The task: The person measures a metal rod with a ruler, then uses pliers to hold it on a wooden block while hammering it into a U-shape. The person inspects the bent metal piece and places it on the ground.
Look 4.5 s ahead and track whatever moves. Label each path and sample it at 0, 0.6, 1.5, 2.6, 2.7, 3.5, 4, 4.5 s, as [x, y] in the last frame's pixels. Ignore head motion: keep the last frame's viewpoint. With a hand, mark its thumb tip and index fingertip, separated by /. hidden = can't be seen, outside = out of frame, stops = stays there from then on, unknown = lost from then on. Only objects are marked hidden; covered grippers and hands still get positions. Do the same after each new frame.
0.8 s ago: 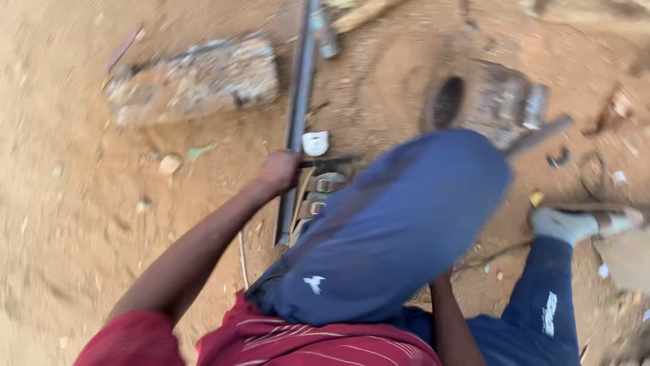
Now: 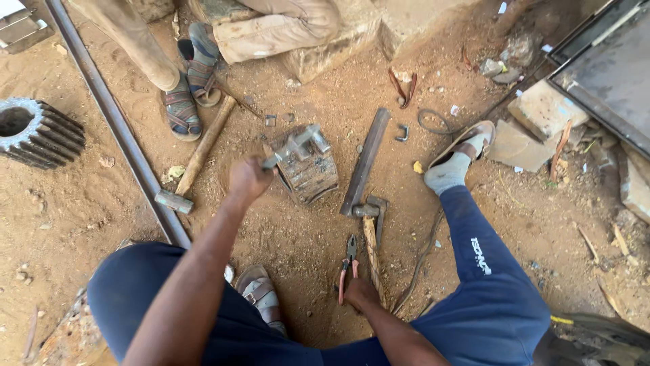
small wooden-handled hammer: [371, 249] [372, 249] [335, 250] stops
metal-handled hammer: [379, 226] [379, 226] [387, 232] [349, 167] stops
left hand: [270, 164]/[267, 161] [259, 175]/[263, 167] [270, 172]/[261, 174] [268, 171]/[267, 171] [271, 169]/[266, 171] [261, 161]/[268, 170] [258, 161]/[266, 164] [259, 162]/[265, 162]
right hand: [341, 290]/[348, 290] [359, 268]/[373, 267] [387, 237]/[377, 248] [379, 204]/[382, 185] stops

